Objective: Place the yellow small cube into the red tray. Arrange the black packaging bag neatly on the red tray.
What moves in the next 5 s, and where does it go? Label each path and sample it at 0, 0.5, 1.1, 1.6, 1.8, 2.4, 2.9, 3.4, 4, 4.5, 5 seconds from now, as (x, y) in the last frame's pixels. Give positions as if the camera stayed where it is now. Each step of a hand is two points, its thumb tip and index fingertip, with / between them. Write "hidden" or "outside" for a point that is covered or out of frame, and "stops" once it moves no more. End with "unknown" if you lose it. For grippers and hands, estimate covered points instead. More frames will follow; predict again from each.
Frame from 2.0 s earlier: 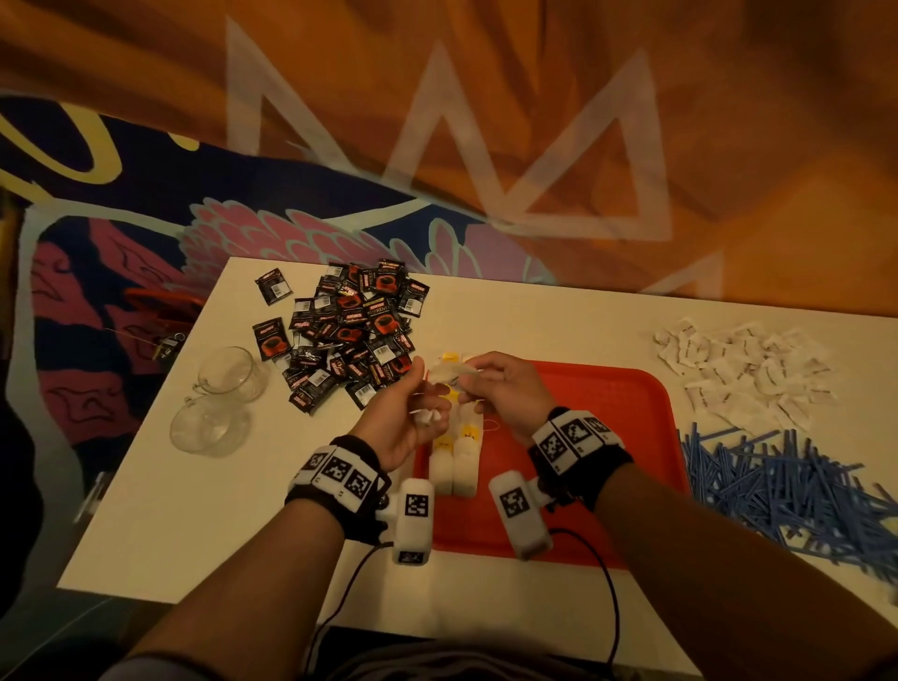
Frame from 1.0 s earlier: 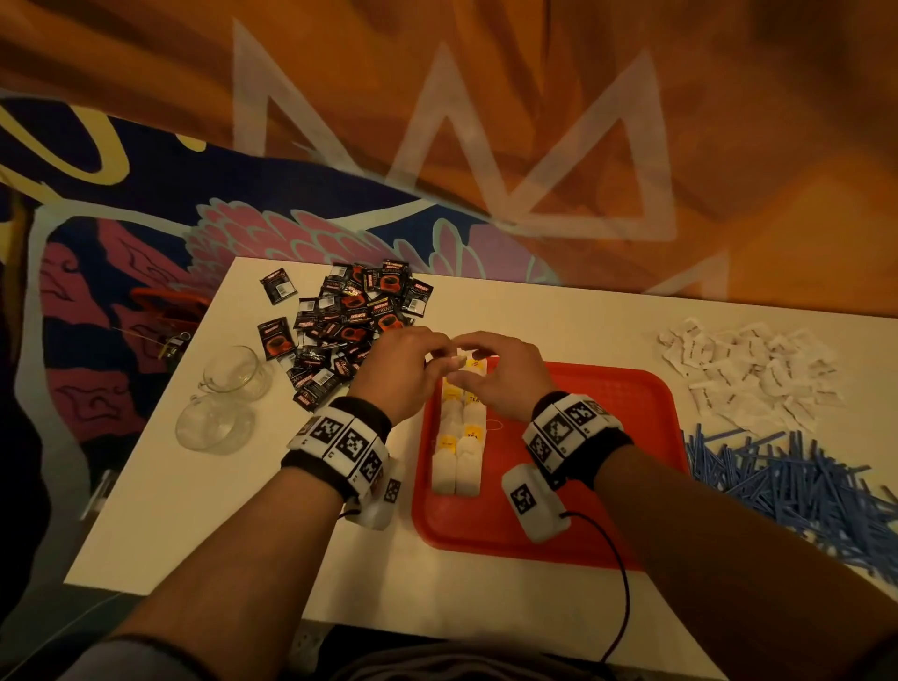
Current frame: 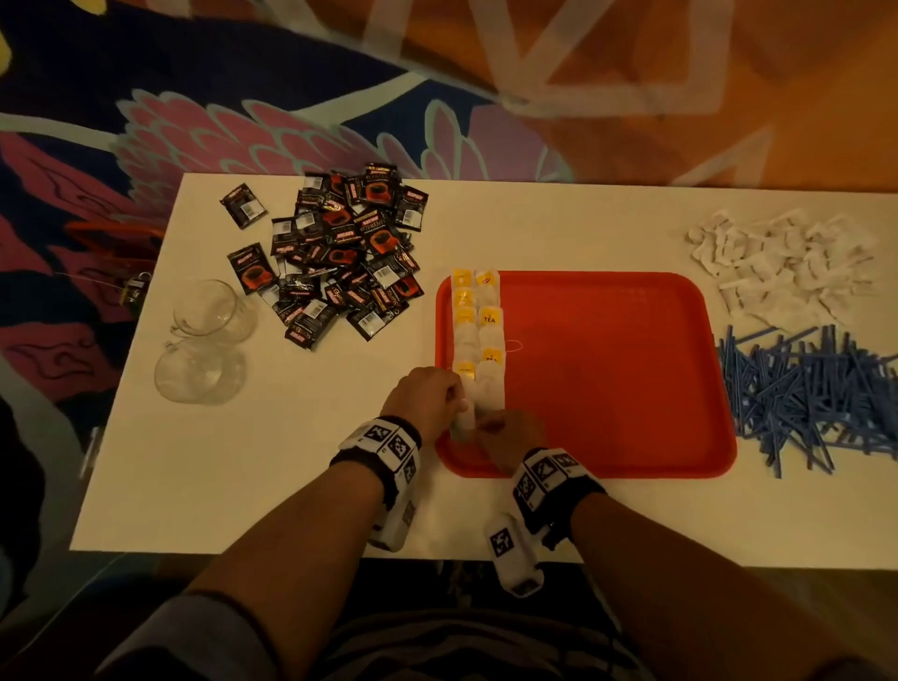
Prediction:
white tea bag with yellow tag: hidden hidden (453, 347) (464, 313) (477, 314) (483, 279) (491, 346) (491, 418) (491, 423) stops
bunch of black coffee sachets: hidden hidden hidden hidden hidden hidden hidden hidden hidden (380, 298) (380, 342)
left hand: (464, 402)/(458, 404) (468, 400)/(458, 400) (432, 366)/(453, 326) (455, 330)/(464, 287) (458, 337)/(473, 293) (476, 292)/(473, 291) (479, 318)/(482, 316) (443, 425)/(461, 412) (449, 433)/(464, 416) (411, 339)/(402, 306) (402, 392)/(392, 348)
right hand: (462, 423)/(469, 430) (490, 427)/(481, 424) (471, 376)/(466, 354) (479, 304)/(477, 295) (486, 291)/(486, 288) (485, 297)/(495, 288) (492, 353)/(498, 346) (509, 427)/(502, 423) (518, 423)/(505, 418) (502, 398)/(503, 396) (460, 398)/(460, 395)

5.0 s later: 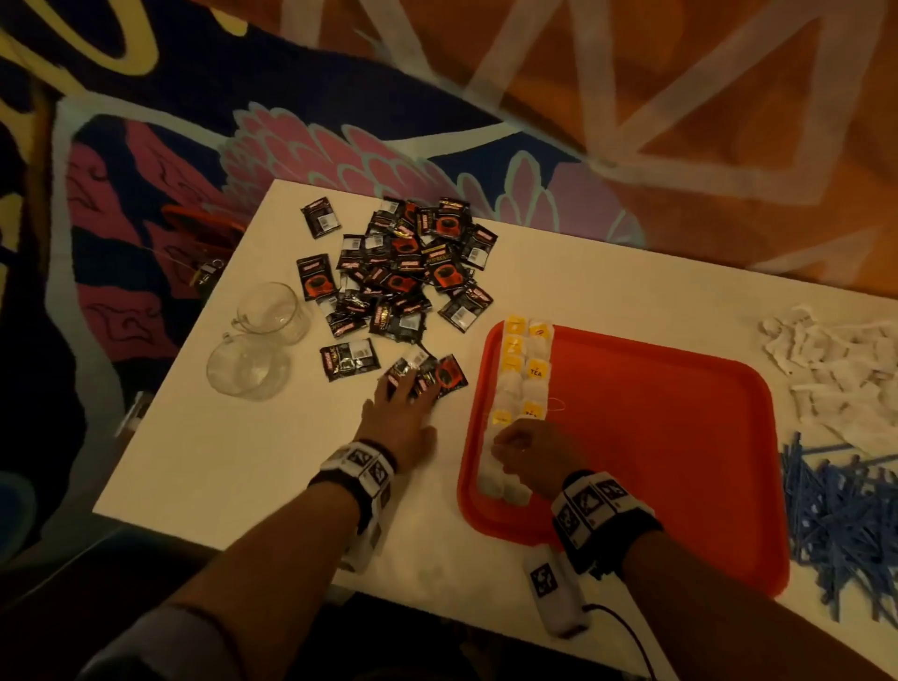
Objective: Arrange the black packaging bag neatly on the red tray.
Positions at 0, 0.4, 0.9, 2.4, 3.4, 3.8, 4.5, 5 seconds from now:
bunch of black coffee sachets: (425, 374) (402, 409) (396, 395) (392, 397) (374, 398) (373, 395) (396, 405) (434, 377)
black coffee sachet: (349, 358) (339, 358) (337, 364) (323, 374) stops
left hand: (436, 429)/(435, 381) (368, 383)/(341, 345) (386, 407)/(357, 357) (400, 416)/(374, 386) (383, 406)/(344, 388) (372, 399)/(331, 374) (396, 412)/(373, 378) (433, 379)/(424, 359)
right hand: (494, 450)/(496, 447) (436, 407)/(432, 390) (407, 380)/(410, 340) (390, 387)/(396, 365) (390, 408)/(390, 391) (411, 405)/(420, 375) (399, 378)/(403, 393) (434, 376)/(435, 367)

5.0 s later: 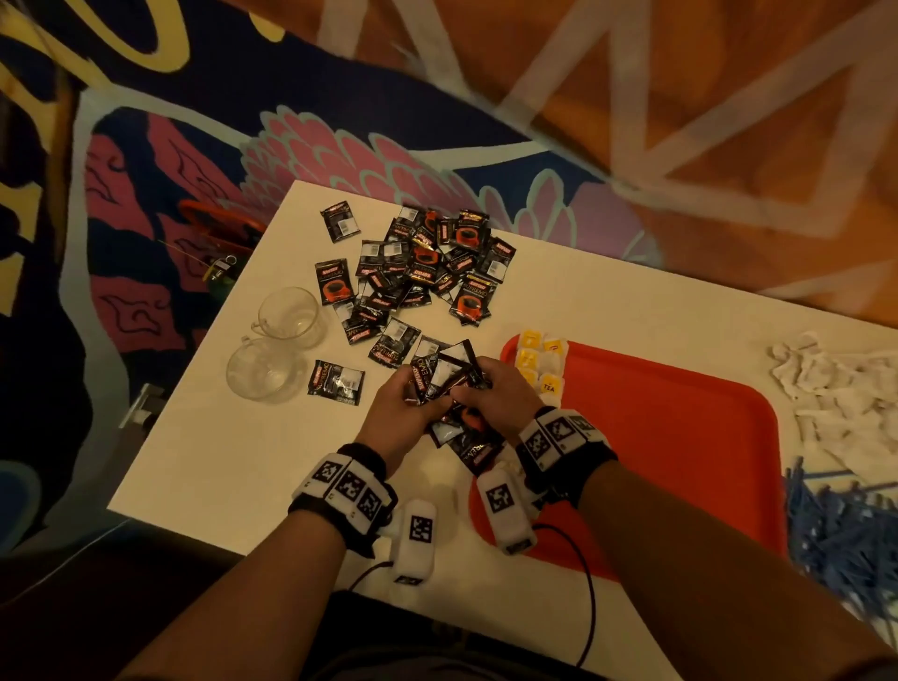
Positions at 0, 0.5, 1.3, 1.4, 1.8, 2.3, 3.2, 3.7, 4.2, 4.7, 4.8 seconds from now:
bunch of black coffee sachets: (450, 392) (527, 374) (635, 393) (652, 398) (658, 397) (667, 374) (672, 365) (668, 360) (681, 387) (688, 396) (696, 401)
left hand: (450, 394)/(441, 373) (469, 325)/(559, 342) (715, 378)/(700, 377) (697, 348)/(727, 370) (629, 323)/(710, 352) (679, 344)/(712, 326) (706, 373)/(726, 362) (678, 351)/(705, 354) (679, 287)/(749, 354) (675, 297)/(752, 362) (700, 307)/(775, 374)
right hand: (451, 390)/(451, 382) (536, 365)/(533, 331) (656, 375)/(607, 335) (671, 376)/(620, 338) (700, 383)/(651, 356) (707, 353)/(706, 308) (651, 390)/(670, 309) (655, 392)/(673, 308) (653, 444)/(676, 309) (653, 445)/(687, 353) (654, 451)/(692, 362)

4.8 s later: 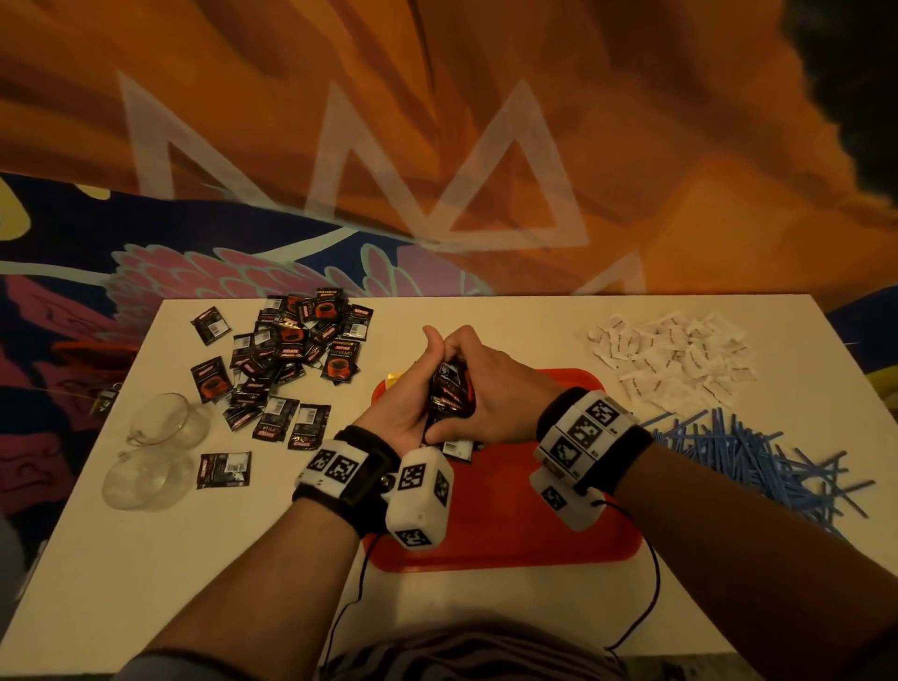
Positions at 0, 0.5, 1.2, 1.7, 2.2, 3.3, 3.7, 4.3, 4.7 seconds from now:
bunch of black coffee sachets: (449, 389) (450, 400) (451, 392) (457, 378) (457, 376) (458, 375) (450, 385) (437, 387) (415, 371)
black coffee sachet: hidden hidden hidden hidden hidden hidden hidden (463, 357) (452, 387)
left hand: (432, 322)/(489, 354) (433, 320)/(485, 363) (425, 328)/(483, 359) (429, 343)/(478, 358) (439, 340)/(479, 350) (453, 343)/(479, 349) (483, 377)/(493, 371) (462, 390)/(465, 367) (444, 361)/(445, 362)
right hand: (427, 435)/(445, 362) (443, 454)/(431, 354) (432, 434)/(427, 352) (436, 415)/(456, 355) (434, 418)/(432, 360) (433, 418)/(423, 359) (433, 440)/(425, 314) (470, 377)/(477, 373) (456, 399)/(463, 385)

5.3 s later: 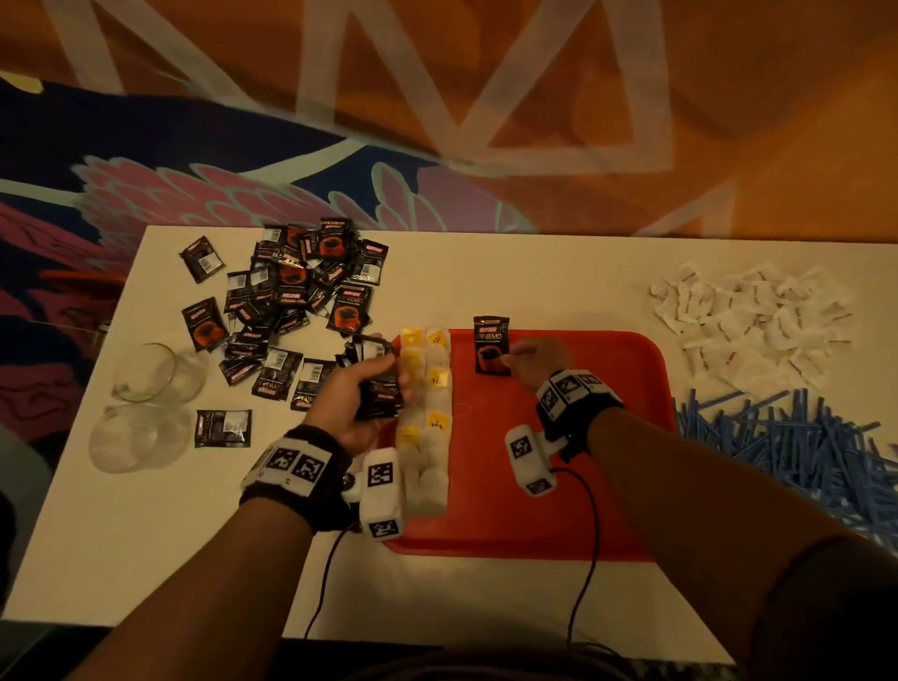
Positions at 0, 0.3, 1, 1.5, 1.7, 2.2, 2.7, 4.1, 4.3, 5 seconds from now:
bunch of black coffee sachets: (373, 379) (361, 384) (392, 370) (427, 368) (424, 339) (434, 342) (396, 372) (440, 355) (436, 372) (443, 365)
black coffee sachet: (491, 345) (472, 338) stops
black coffee sachet: hidden hidden hidden (469, 353) (473, 350) (478, 369) (513, 337) (504, 335) stops
black coffee sachet: hidden hidden hidden hidden hidden hidden hidden (452, 337) (484, 312) (482, 376)
left hand: (395, 358)/(404, 364) (367, 373)/(387, 368) (410, 372)/(406, 360) (438, 321)/(459, 344) (463, 340)/(462, 327) (473, 345)/(469, 335) (415, 359)/(425, 359) (468, 345)/(465, 339) (442, 308)/(461, 344) (478, 354)/(476, 341)
right hand: (501, 354)/(505, 352) (482, 347)/(489, 345) (467, 338)/(474, 344) (498, 348)/(481, 342) (505, 361)/(508, 338) (488, 378)/(491, 369) (520, 348)/(529, 342) (465, 368)/(467, 355) (504, 329)/(506, 326) (489, 385)/(496, 378)

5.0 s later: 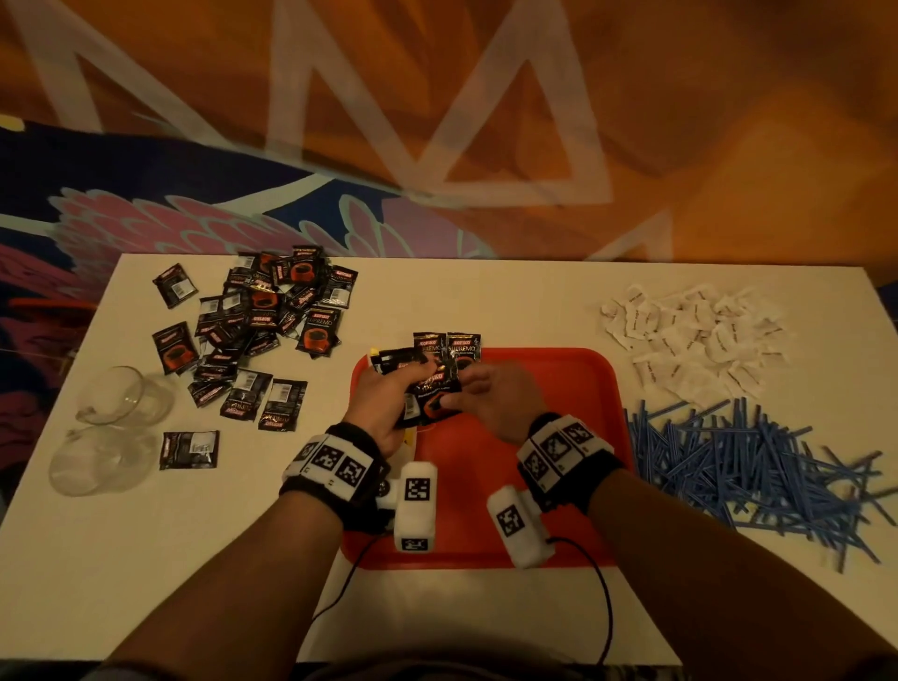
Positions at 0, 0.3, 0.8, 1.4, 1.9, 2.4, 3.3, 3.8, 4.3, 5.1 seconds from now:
bunch of black coffee sachets: (401, 379) (392, 389) (361, 404) (360, 406) (387, 394) (382, 367) (361, 371) (326, 404) (336, 405) (375, 368)
black coffee sachet: (438, 389) (465, 376) (502, 359) (496, 356) stops
black coffee sachet: hidden hidden hidden hidden (407, 406) (448, 358) (407, 399) (433, 372) (432, 372) (424, 358)
left hand: (434, 368)/(433, 357) (413, 360)/(416, 369) (381, 376)/(383, 382) (375, 375)/(383, 379) (403, 379)/(401, 377) (414, 339)/(417, 372) (393, 357)/(391, 364) (342, 385)/(345, 389) (353, 385)/(357, 388) (406, 363)/(398, 368)
right hand: (444, 397)/(451, 391) (473, 378)/(476, 370) (510, 368)/(518, 361) (504, 365)/(511, 357) (485, 361)/(488, 361) (457, 367)/(452, 359) (420, 400)/(424, 391) (445, 378)/(448, 375) (443, 381)/(451, 374) (410, 387)/(417, 382)

